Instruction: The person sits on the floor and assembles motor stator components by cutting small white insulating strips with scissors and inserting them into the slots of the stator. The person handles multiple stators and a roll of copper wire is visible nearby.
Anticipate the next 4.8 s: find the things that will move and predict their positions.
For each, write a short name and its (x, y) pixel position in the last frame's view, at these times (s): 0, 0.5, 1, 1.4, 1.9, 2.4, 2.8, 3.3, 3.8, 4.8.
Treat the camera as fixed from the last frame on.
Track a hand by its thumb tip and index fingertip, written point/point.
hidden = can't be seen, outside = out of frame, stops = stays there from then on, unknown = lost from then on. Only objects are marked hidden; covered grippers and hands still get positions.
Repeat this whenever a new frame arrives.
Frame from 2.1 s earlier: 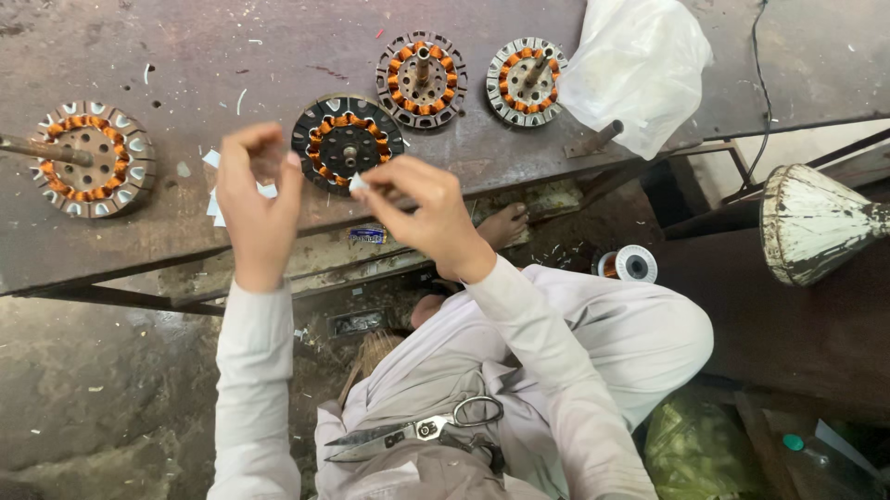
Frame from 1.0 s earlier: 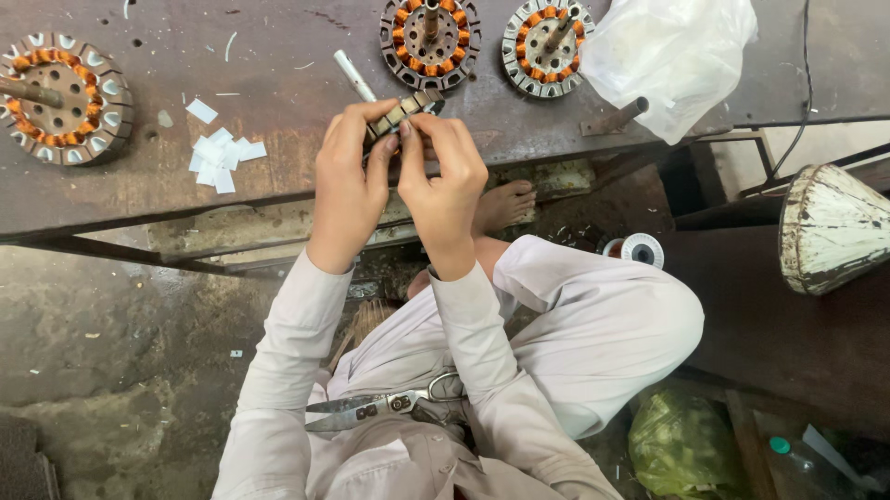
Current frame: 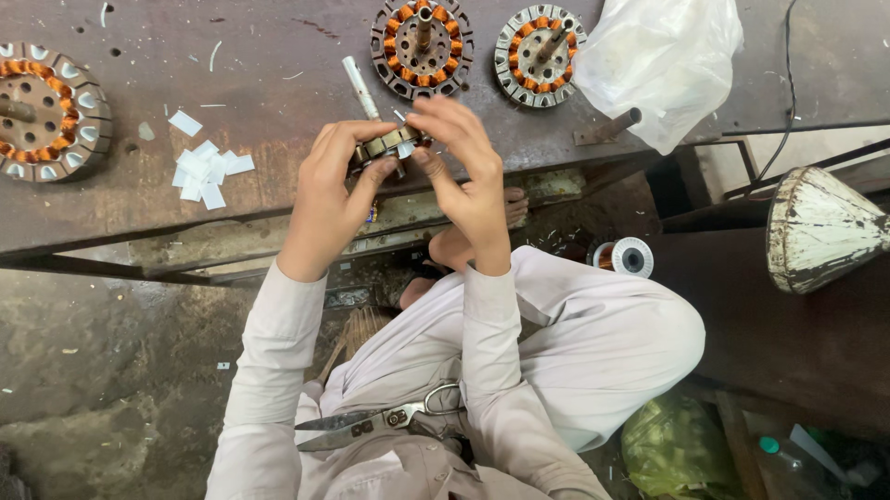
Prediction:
black stator with copper coils: (388, 144) (393, 157) (389, 150) (378, 112) (397, 122) (347, 123) stops
large metal scissors: (385, 418) (385, 418) (385, 418) (385, 418) (385, 418) (385, 418) (426, 433) (421, 393) (337, 267) (342, 270)
small white insulating strip: hidden hidden hidden hidden (264, 218) (234, 224) (245, 217) (260, 256) (287, 242) (317, 233)
left hand: (392, 163)/(388, 131) (395, 172)/(386, 144) (390, 158)/(377, 132) (349, 77)/(346, 59) (286, 215)/(266, 199) (256, 219)/(235, 203) (248, 224)/(226, 207) (252, 269)/(245, 252) (291, 244)/(282, 227) (312, 241)/(306, 227)
right hand: (411, 148)/(411, 115) (410, 156)/(414, 138) (399, 147)/(407, 124) (380, 144)/(405, 86) (407, 156)/(428, 105) (413, 220)/(441, 162) (496, 464)/(475, 431) (479, 393)/(469, 376) (327, 304)/(329, 304) (328, 296)/(350, 286)

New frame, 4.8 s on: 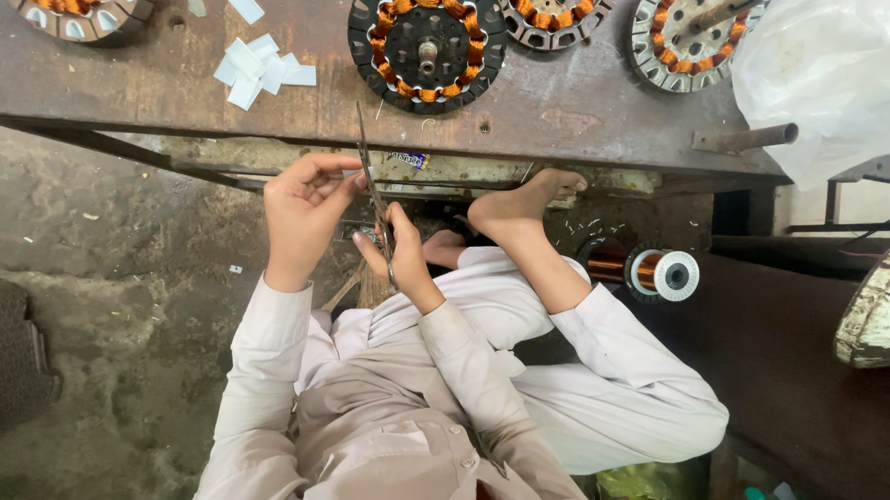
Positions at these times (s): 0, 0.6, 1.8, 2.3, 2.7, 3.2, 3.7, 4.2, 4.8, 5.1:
large metal scissors: (378, 211) (369, 203) (315, 180) (319, 174) (294, 201) (354, 232) (355, 229) (363, 227) (371, 227) (356, 243)
small white insulating strip: (364, 172) (348, 172) hidden hidden hidden (328, 174) (325, 183) (317, 198) (323, 191) (298, 188)
right hand: (356, 237)/(382, 232) (347, 242)/(378, 230) (333, 227)/(360, 220) (330, 230)/(360, 223) (313, 268)/(347, 251) (332, 292)/(352, 275) (338, 279)/(360, 276) (343, 269)/(356, 264) (352, 275)/(363, 266) (344, 295)/(344, 274)

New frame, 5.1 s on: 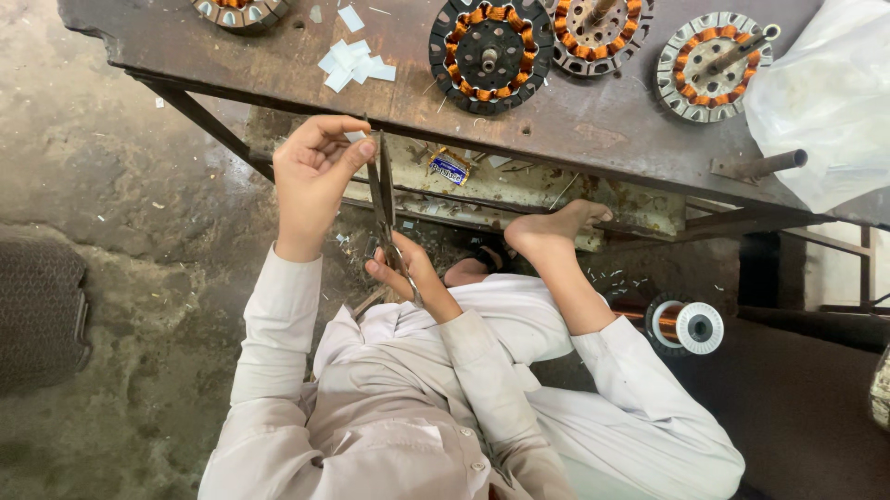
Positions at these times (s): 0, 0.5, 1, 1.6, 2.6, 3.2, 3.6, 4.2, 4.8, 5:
black stator with copper coils: (489, 53) (489, 53) (489, 53) (489, 53) (489, 53) (489, 53) (489, 53) (484, 71) (478, 107) (482, 113)
large metal scissors: (387, 225) (387, 228) (400, 224) (468, 394) (445, 401) stops
small white insulating strip: (356, 136) (377, 159) (390, 169) (346, 188) (472, 270) (465, 258) (441, 260) (457, 206) (494, 107) (494, 117)
left hand: (368, 145)/(361, 124) (375, 158)/(364, 140) (386, 170)/(381, 152) (338, 182)/(335, 170) (465, 269)/(464, 269) (460, 256)/(443, 253) (437, 254)/(429, 248) (501, 50)/outside (472, 106)/(478, 71) (476, 114)/(479, 83)
right hand: (368, 266)/(371, 250) (369, 266)/(371, 253) (376, 256)/(389, 262) (508, 409)/(517, 392) (480, 262)/(484, 252) (469, 274)/(472, 248) (442, 270)/(446, 255) (457, 217)/(465, 208) (496, 111)/(505, 107) (495, 122)/(506, 114)

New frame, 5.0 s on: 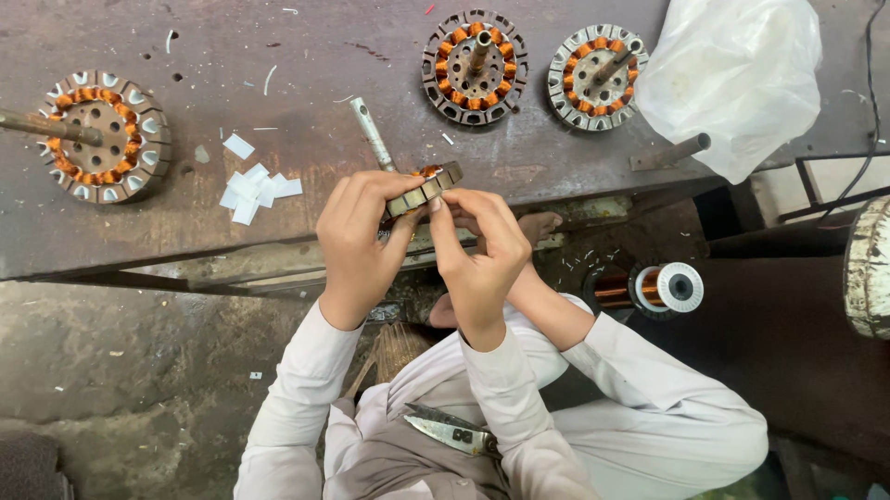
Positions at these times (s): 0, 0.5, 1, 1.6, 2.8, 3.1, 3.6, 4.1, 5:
black stator with copper coils: (421, 190) (406, 186) (386, 189) (354, 187) (356, 143) (361, 132) (384, 138) (379, 129) (379, 129)
large metal scissors: (473, 439) (473, 439) (473, 439) (473, 439) (473, 439) (470, 434) (478, 440) (494, 382) hidden
small white insulating strip: (435, 200) (424, 196) (403, 201) (383, 192) (378, 112) hidden hidden hidden hidden
left hand: (418, 205)/(412, 183) (408, 210)/(398, 187) (400, 213)/(384, 176) (383, 196)/(365, 171) (374, 115)/(365, 97) (372, 95)/(362, 77) (370, 188)/(329, 123) (267, 202)/(245, 177) unknown
right hand: (438, 204)/(446, 195) (429, 198)/(442, 194) (412, 207)/(427, 177) (390, 202)/(410, 174) (435, 270)/(451, 231) (465, 445)/(466, 424) (508, 499)/(506, 448) (496, 423)/(529, 410) (307, 298)/(302, 282)

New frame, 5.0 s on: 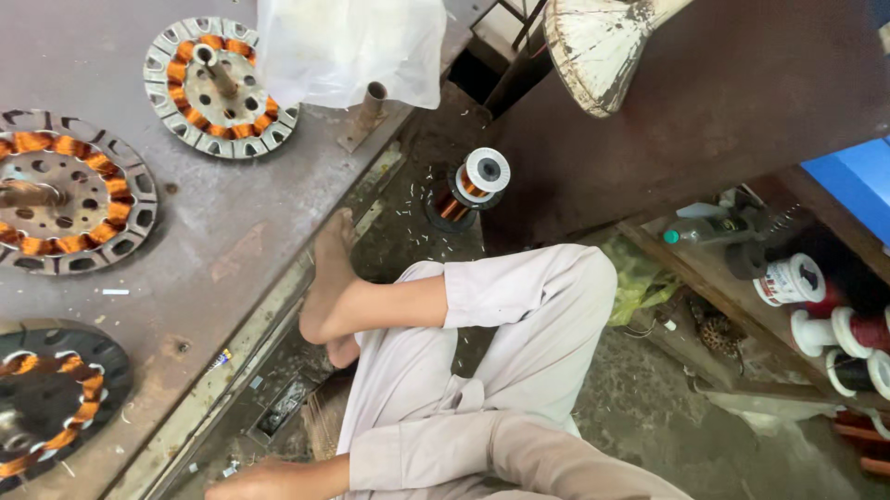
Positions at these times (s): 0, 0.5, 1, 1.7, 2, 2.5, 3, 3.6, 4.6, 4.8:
large metal scissors: hidden hidden outside outside (246, 496) outside outside outside outside outside
right hand: outside outside outside outside/(280, 490) outside/(288, 485) outside/(285, 483) outside/(276, 496) outside outside outside

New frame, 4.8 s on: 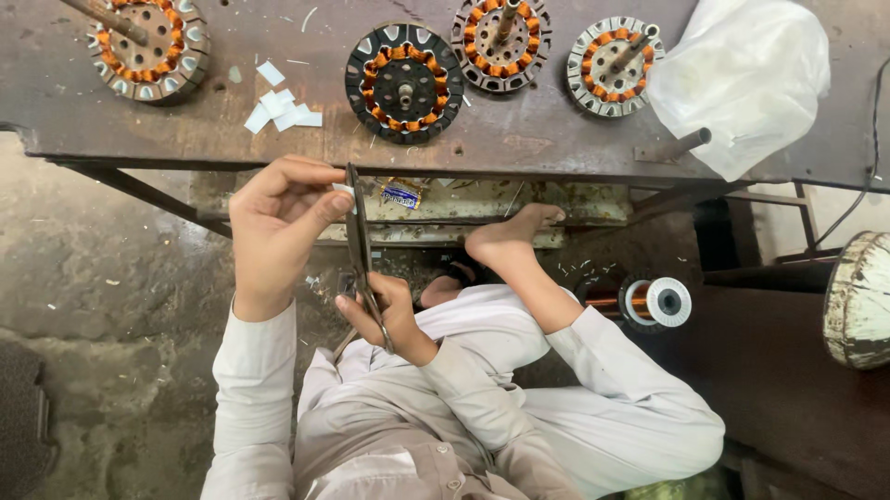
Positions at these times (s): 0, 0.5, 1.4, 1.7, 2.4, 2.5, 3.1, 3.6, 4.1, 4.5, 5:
large metal scissors: (363, 267) (382, 262) (368, 291) (371, 292) (376, 270) (376, 270) (440, 433) (438, 441) stops
small white insulating strip: (343, 196) (341, 216) (334, 214) (348, 216) (356, 215) (304, 202) (408, 246) (436, 280) (461, 290) (434, 299) (440, 270)
left hand: (345, 196)/(336, 175) (337, 224)/(323, 203) (325, 224)/(314, 208) (347, 224)/(336, 207) (347, 216)/(335, 200) (300, 208)/(283, 195) (396, 259)/(399, 243) (423, 286)/(427, 280) (452, 296)/(451, 295) (429, 294)/(412, 290) (427, 118)/(413, 63)
right hand: (339, 298)/(361, 304) (359, 296)/(375, 301) (352, 335)/(366, 321) (352, 331)/(367, 320) (366, 315)/(387, 314) (387, 315)/(417, 310) (485, 354)/(498, 347) (444, 286)/(446, 273) (469, 296)/(469, 286) (443, 311)/(439, 293) (444, 275)/(449, 266)

